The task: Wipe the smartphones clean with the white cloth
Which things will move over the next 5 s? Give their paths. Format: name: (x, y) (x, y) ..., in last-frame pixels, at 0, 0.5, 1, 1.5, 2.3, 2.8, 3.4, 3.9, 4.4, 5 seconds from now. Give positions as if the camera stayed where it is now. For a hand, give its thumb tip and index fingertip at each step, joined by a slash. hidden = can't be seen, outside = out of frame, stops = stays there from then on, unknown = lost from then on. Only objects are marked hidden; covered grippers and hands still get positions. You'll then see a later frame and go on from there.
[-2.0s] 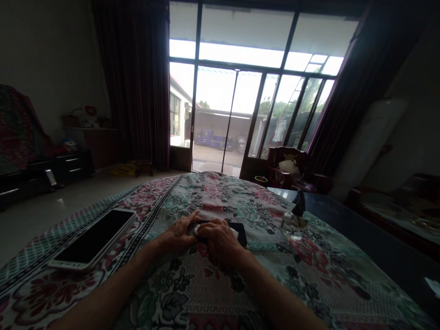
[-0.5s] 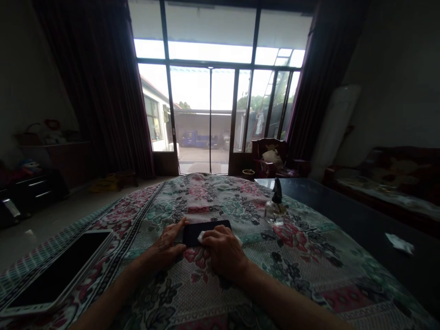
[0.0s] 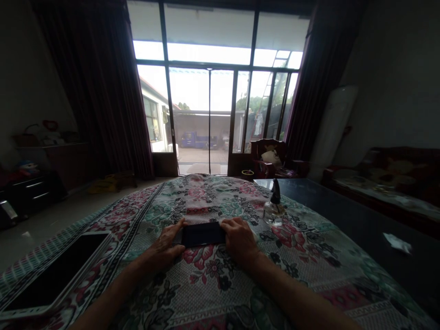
white cloth: (224, 226) (212, 239) (210, 231) (219, 219) (217, 220) (199, 239) (224, 223) (197, 239) (226, 223) (220, 236)
left hand: (179, 246)/(185, 218) (179, 245)/(186, 217) (180, 245)/(186, 217) (181, 245)/(186, 217) (181, 245)/(187, 218) (181, 247)/(185, 219) (181, 246)/(187, 219) (181, 246)/(186, 218) (181, 246)/(187, 218) (181, 235)/(184, 218)
right hand: (227, 232)/(218, 230) (216, 240)/(211, 244) (218, 235)/(208, 235) (220, 229)/(213, 228) (219, 229)/(213, 230) (196, 257)/(192, 249) (227, 229)/(217, 229) (201, 255)/(191, 252) (230, 226)/(222, 227) (230, 228)/(225, 232)

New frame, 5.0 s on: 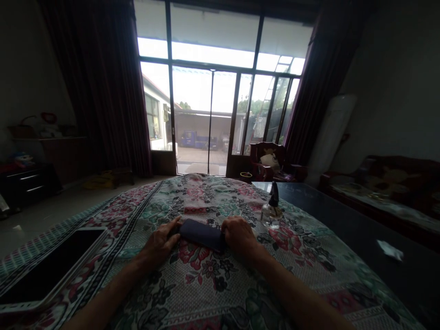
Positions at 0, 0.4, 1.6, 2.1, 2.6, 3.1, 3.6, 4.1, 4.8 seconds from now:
dark blue smartphone: (202, 235) (194, 250) (196, 248) (196, 247) (195, 247) (195, 245) (195, 244) stops
white cloth: (217, 237) (211, 249) (201, 239) (198, 220) (201, 233) (203, 249) (201, 231) (193, 218) (186, 247)
left hand: (178, 234)/(181, 217) (176, 236)/(181, 216) (186, 285)/(188, 225) (186, 282)/(185, 224) (184, 279)/(184, 227) (181, 277)/(185, 230) (182, 274)/(185, 233) (182, 274)/(185, 233) (182, 273)/(180, 227)
right hand: (227, 229)/(222, 233) (217, 243)/(208, 251) (209, 243)/(201, 251) (202, 224)/(196, 230) (206, 244)/(197, 248) (207, 264)/(197, 266) (206, 239)/(198, 244) (196, 223)/(189, 225) (191, 261)/(178, 260)

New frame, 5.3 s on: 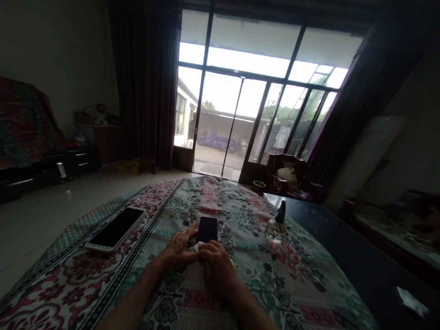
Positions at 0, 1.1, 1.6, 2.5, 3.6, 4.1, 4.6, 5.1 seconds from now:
white cloth: (199, 247) (199, 248) (217, 244) (206, 216) (203, 248) (203, 246) (204, 248) (209, 243)
right hand: (205, 260)/(195, 262) (207, 264)/(195, 263) (222, 248)/(215, 254) (212, 220)/(203, 222) (210, 253)/(202, 257) (209, 256)/(200, 256) (210, 254)/(203, 258) (216, 254)/(208, 252)

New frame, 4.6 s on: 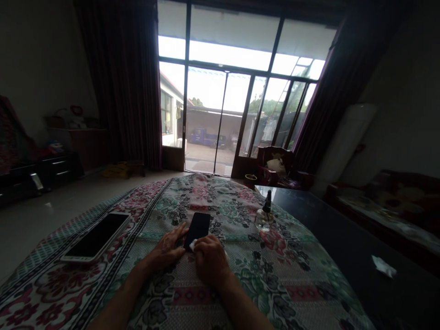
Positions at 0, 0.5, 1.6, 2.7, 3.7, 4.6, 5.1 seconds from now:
white cloth: (194, 245) (198, 239) (195, 213) (190, 230) (193, 220) (189, 241) (200, 225)
right hand: (200, 250)/(193, 255) (205, 249)/(197, 249) (199, 216)/(192, 218) (196, 237)/(186, 240) (198, 226)/(189, 228) (196, 250)/(186, 252) (207, 232)/(196, 232)

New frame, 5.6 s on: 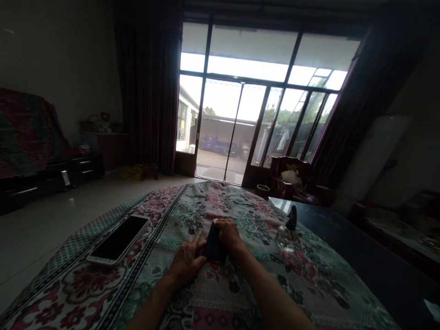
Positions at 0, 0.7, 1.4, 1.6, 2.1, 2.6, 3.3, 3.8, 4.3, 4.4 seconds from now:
white cloth: (217, 221) (212, 258) (215, 222) (213, 220) (210, 237) (209, 250) (224, 245) (217, 250) (218, 245) (222, 239)
right hand: (221, 228)/(212, 229) (218, 270)/(206, 272) (220, 228)/(212, 229) (218, 225)/(210, 227) (215, 247)/(205, 245) (213, 262)/(206, 267) (231, 252)/(222, 255) (224, 257)/(217, 263) (225, 260)/(213, 255) (228, 252)/(216, 248)

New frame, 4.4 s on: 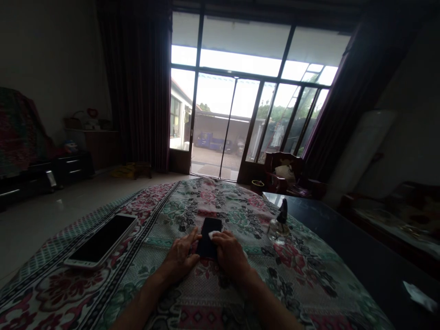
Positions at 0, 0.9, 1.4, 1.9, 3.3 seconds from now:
white cloth: (213, 235) (209, 228) (208, 225) (209, 216) (210, 230)
left hand: (195, 256)/(202, 229) (195, 254)/(200, 227) (195, 255)/(200, 227) (194, 252)/(198, 226) (204, 252)/(207, 234)
right hand: (219, 247)/(207, 244) (213, 240)/(201, 237) (213, 234)/(201, 234) (215, 222)/(205, 220) (217, 232)/(208, 230)

